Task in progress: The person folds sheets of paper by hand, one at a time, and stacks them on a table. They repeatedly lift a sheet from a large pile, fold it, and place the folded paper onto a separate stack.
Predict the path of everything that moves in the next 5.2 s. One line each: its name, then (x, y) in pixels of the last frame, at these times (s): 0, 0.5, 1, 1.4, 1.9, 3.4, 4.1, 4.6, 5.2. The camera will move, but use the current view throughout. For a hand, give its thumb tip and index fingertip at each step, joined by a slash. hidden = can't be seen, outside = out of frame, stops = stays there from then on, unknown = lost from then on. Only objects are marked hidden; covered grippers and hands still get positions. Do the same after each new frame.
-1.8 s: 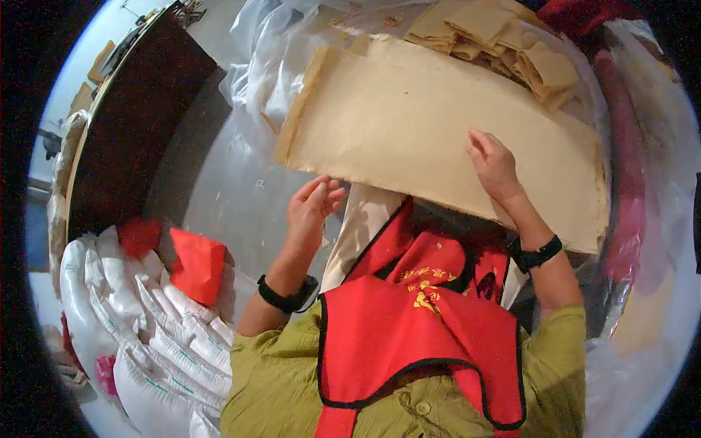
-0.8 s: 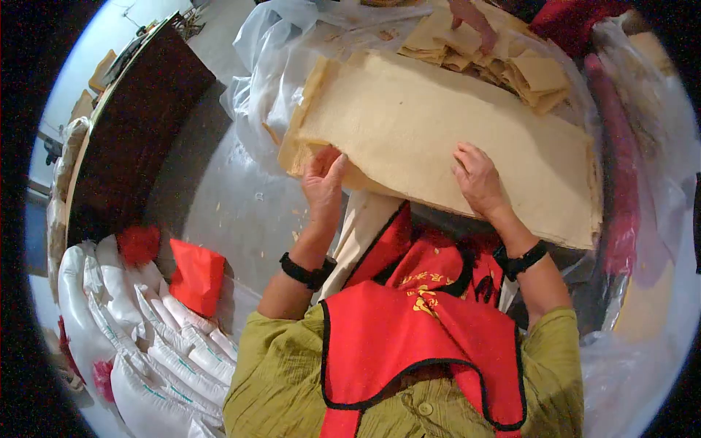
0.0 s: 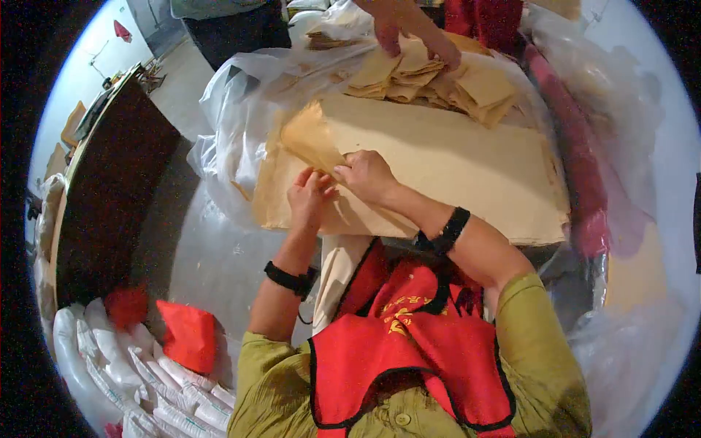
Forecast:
tan paper sheet: (422, 164) (459, 177) (467, 182) (475, 162) (442, 180) (401, 163) (427, 162) (425, 167) (418, 179)
left hand: (319, 171)/(317, 167) (386, 172)/(378, 167) (417, 186)/(413, 188) (447, 150)/(445, 152) (351, 164)/(340, 149) (365, 163)/(352, 144) (448, 189)/(440, 158) (447, 196)/(439, 166) (411, 158)/(410, 154)
right hand: (335, 170)/(345, 171) (470, 209)/(466, 206) (417, 251)/(416, 236) (448, 200)/(466, 177) (516, 180)/(510, 172) (411, 194)/(417, 162) (455, 159)/(435, 154) (452, 163)/(454, 143) (438, 179)/(442, 169)

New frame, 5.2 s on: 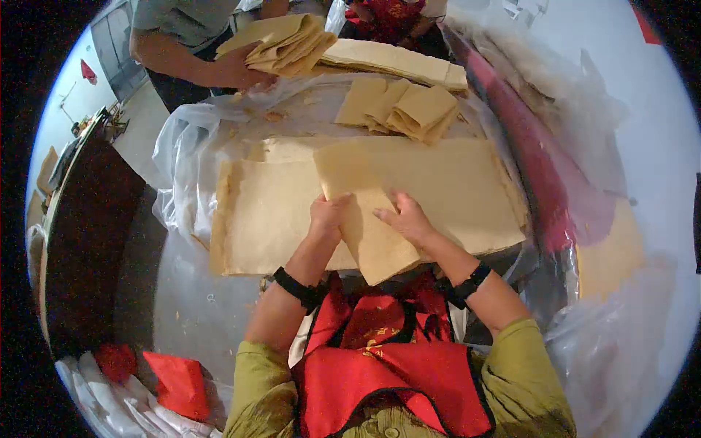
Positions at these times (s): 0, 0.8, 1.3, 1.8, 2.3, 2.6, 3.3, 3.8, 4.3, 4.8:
tan paper sheet: (364, 210) (353, 107) (339, 103) (339, 103) (339, 103) (339, 103) (339, 103) hidden hidden hidden
tan paper sheet: hidden (333, 208) (333, 208) (333, 208) (327, 207) (330, 210) (356, 204) (370, 176) (382, 206) (390, 208)
left hand: (349, 193)/(349, 189) (287, 174)/(302, 176) (247, 284)/(250, 278) (243, 278)/(244, 271) (247, 265)/(250, 273) (244, 251)/(242, 255) (264, 222)/(273, 217) (372, 223)/(382, 203) (391, 241)/(383, 218) (357, 198)/(356, 198)
right hand: (377, 210)/(382, 198) (377, 127)/(372, 130) (349, 222)/(346, 207) (351, 227)/(346, 213) (353, 228)/(349, 215) (352, 231)/(348, 219) (355, 222)/(351, 213) (378, 207)/(377, 204) (408, 228)/(406, 213) (380, 251)/(391, 221)

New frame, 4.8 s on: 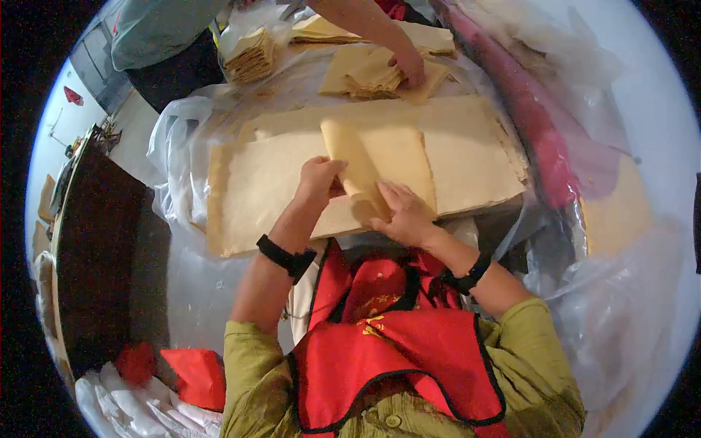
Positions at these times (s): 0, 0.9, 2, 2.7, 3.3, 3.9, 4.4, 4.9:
tan paper sheet: (381, 170) (522, 86) (387, 163) (350, 171) (318, 174) (299, 180) (305, 177) (348, 168)
left hand: (344, 161)/(344, 162) (333, 156)/(341, 166) (316, 188)/(316, 185) (370, 228)/(349, 188) (309, 187)/(305, 185) (266, 194)/(255, 191) (272, 176)/(275, 172) (348, 177)/(342, 155)
right hand: (372, 213)/(381, 181) (530, 67)/(534, 55) (475, 164)/(467, 155) (427, 140)/(419, 135) (345, 150)/(360, 128) (321, 188)/(327, 156) (328, 188)/(322, 159) (342, 174)/(336, 159)

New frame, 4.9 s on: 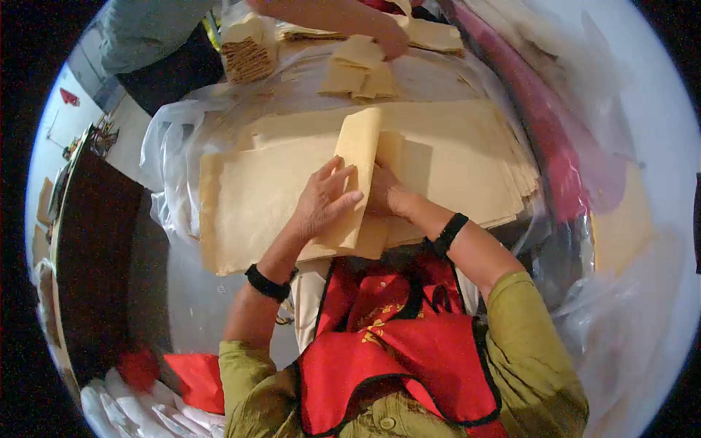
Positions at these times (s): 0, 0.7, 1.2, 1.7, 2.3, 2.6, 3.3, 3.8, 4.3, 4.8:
tan paper sheet: (356, 181) (390, 180) (384, 183) (380, 180) (372, 183) (352, 195) (294, 95) (313, 100) stops
stack of large tan paper sheets: (367, 181) (367, 181) (367, 181) (367, 181) (367, 181) (367, 181) (367, 181) (367, 181) (367, 181) (345, 173)
left hand: (357, 195)/(350, 168) (387, 218)/(374, 188) (378, 211)/(386, 179) (388, 215)/(390, 187) (358, 170)/(359, 171) (323, 153)/(332, 157) (185, 199)/(202, 198) (229, 271)/(232, 264) (207, 260)/(206, 260) (217, 252)/(215, 243)
right hand: (349, 185)/(342, 168) (392, 176)/(389, 155) (392, 181)/(391, 169) (392, 169)/(396, 143) (385, 179)/(385, 172) (382, 207)/(380, 203) (380, 106)/(378, 115) (356, 180)/(354, 168) (360, 185)/(358, 174) (360, 186)/(356, 177)

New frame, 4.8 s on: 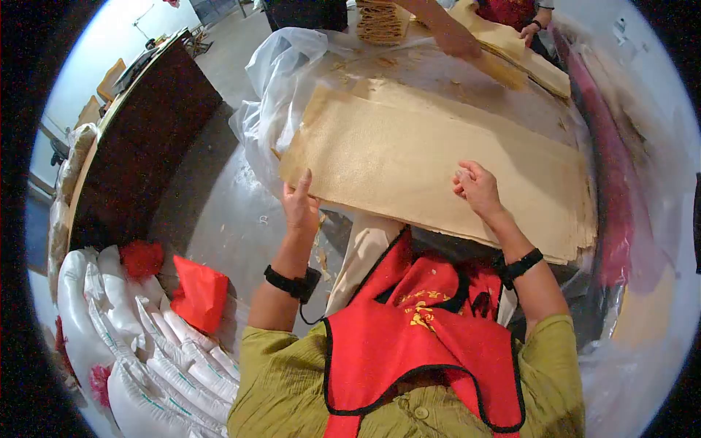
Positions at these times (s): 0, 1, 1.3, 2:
stack of large tan paper sheets: (433, 162) (468, 162) (459, 158) (459, 153)
left hand: (307, 171)/(304, 163) (304, 102)/(296, 101) (430, 138)/(432, 126) (547, 216)/(543, 210)
right hand: (460, 173)/(458, 165) (524, 222)/(528, 203) (555, 227)/(556, 218) (563, 215)/(563, 212)

